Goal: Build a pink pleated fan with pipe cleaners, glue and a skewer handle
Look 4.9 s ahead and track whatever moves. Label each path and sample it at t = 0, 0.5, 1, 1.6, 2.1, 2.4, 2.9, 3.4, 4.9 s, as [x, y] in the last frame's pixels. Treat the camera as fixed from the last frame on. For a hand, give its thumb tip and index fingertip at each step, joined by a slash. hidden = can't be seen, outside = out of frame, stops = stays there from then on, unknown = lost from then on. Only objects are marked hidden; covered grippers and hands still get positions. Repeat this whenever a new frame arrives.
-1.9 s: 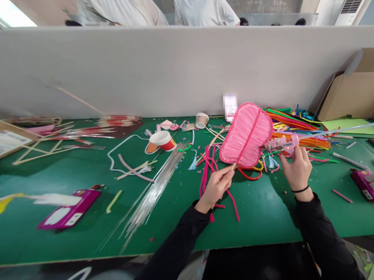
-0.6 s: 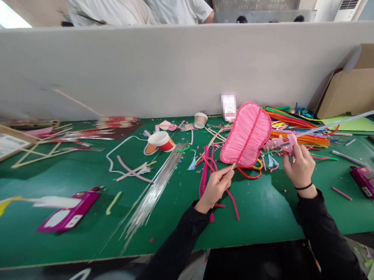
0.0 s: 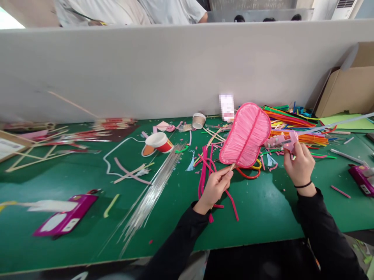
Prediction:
pink pleated fan with skewer handle: [247, 137] [248, 137] [248, 138] [248, 138] [248, 140] [252, 145] [257, 149] [257, 149] [255, 146]
pink hot glue gun: [285, 141] [288, 139] [291, 139] [294, 137] [298, 141] stops
left hand: [234, 170]/[237, 165] [233, 170]/[238, 166] [233, 170]/[238, 166] [234, 171]/[239, 167] [234, 171]/[239, 168] [237, 174]/[241, 172] stops
right hand: [288, 150]/[288, 148] [290, 148]/[290, 146] [293, 148]/[292, 145] [295, 146]/[296, 142] [289, 145]/[291, 146] [286, 148]/[286, 145] [289, 147]/[289, 142] [288, 146]/[288, 141] [290, 148]/[288, 139]

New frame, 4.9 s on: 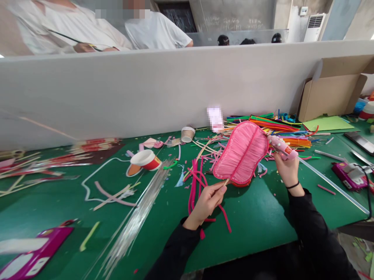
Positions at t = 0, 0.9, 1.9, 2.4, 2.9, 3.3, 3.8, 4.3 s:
pink pleated fan with skewer handle: [243, 154] [241, 151] [239, 150] [239, 150] [239, 150] [238, 149] stops

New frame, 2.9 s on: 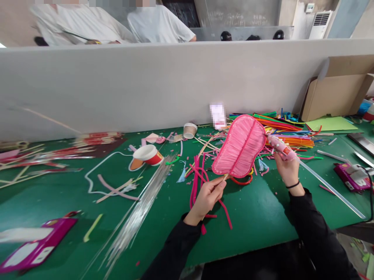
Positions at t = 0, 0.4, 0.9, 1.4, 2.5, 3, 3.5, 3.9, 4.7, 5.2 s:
pink pleated fan with skewer handle: [241, 148] [240, 147] [239, 145] [238, 145] [238, 145] [238, 144] [238, 144] [238, 144] [237, 144] [220, 139]
pink hot glue gun: [282, 147] [281, 147] [279, 148] [278, 148] [276, 150] [278, 150] [276, 150] [274, 150] [272, 153] [271, 156]
left hand: [227, 180]/[232, 176] [226, 180]/[232, 175] [225, 179]/[231, 175] [224, 179]/[231, 174] [224, 178]/[230, 173] [224, 179]/[230, 174] [224, 179]/[230, 174] [223, 179]/[229, 173] [224, 179]/[229, 173] [216, 173]/[221, 168]
right hand: [274, 152]/[272, 143] [273, 152]/[270, 142] [273, 152]/[269, 144] [273, 154]/[269, 145] [270, 154]/[269, 148] [272, 153]/[270, 147] [271, 154]/[267, 148] [270, 155]/[267, 149] [270, 158]/[266, 154] [268, 156]/[270, 160]

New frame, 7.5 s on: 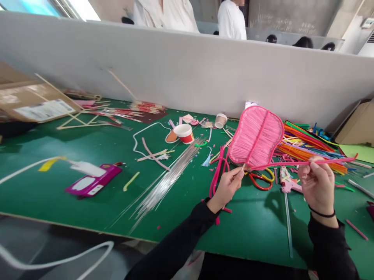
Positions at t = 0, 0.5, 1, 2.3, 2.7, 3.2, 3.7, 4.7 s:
pink pleated fan with skewer handle: [257, 139] [251, 134] [252, 133] [249, 128] [250, 129] [248, 128] [248, 129] [244, 129]
long dark pink pipe cleaner: [304, 163] [309, 166] [304, 166] [300, 186] [299, 183] [298, 181] [298, 179] [297, 183]
left hand: [245, 170]/[250, 170] [242, 167]/[247, 166] [242, 168]/[248, 166] [239, 167]/[244, 177] [236, 169]/[238, 187] [236, 169]/[240, 188] stops
right hand: [311, 163]/[311, 162] [304, 164]/[300, 164] [303, 164]/[296, 166] [275, 174]/[273, 171] [276, 175]/[274, 175] [278, 172]/[276, 175] [276, 170]/[274, 173] [272, 171]/[269, 175]

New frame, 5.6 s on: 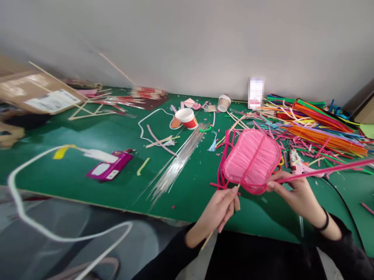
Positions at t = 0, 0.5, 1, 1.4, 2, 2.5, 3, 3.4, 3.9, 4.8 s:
pink pleated fan with skewer handle: [252, 159] [254, 172] stops
long dark pink pipe cleaner: [310, 173] [315, 186] [315, 189] [315, 189] [306, 165] [272, 162] [264, 166] [263, 166] [262, 168] [264, 171]
left hand: [239, 185]/[238, 210] [239, 203]/[237, 197] [250, 192]/[249, 182] [250, 191]/[248, 182] [250, 191]/[249, 185] [250, 191]/[249, 181] [251, 191]/[250, 177] [251, 191]/[251, 177] [251, 191]/[250, 177] [251, 191]/[252, 180]
right hand: [268, 181]/[268, 187] [276, 189]/[274, 196] [275, 192]/[274, 199] [275, 191]/[274, 200] [280, 178]/[278, 182] [263, 171]/[272, 181] [256, 170]/[267, 177] [258, 172]/[268, 178] [258, 173]/[265, 179] [264, 174]/[263, 175]

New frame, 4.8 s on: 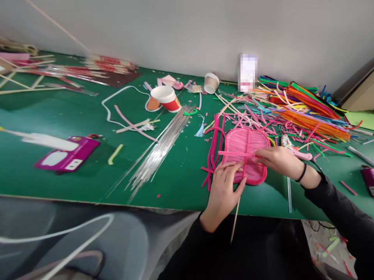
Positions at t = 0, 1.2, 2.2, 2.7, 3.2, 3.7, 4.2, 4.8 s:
long dark pink pipe cleaner: [256, 156] [260, 153] [259, 151] [258, 147] [257, 146] [257, 142] [262, 139] [262, 137]
left hand: [243, 176]/[244, 164] [244, 176]/[245, 165] [243, 176]/[244, 163] [243, 178]/[248, 167] [250, 185]/[271, 179] [242, 187]/[270, 181] stops
right hand: [256, 159]/[255, 160] [261, 155]/[262, 158] [256, 150]/[260, 152] [257, 150]/[260, 149] [256, 151]/[256, 149] [253, 142]/[249, 124] [263, 136]/[248, 119] [265, 135]/[259, 135]

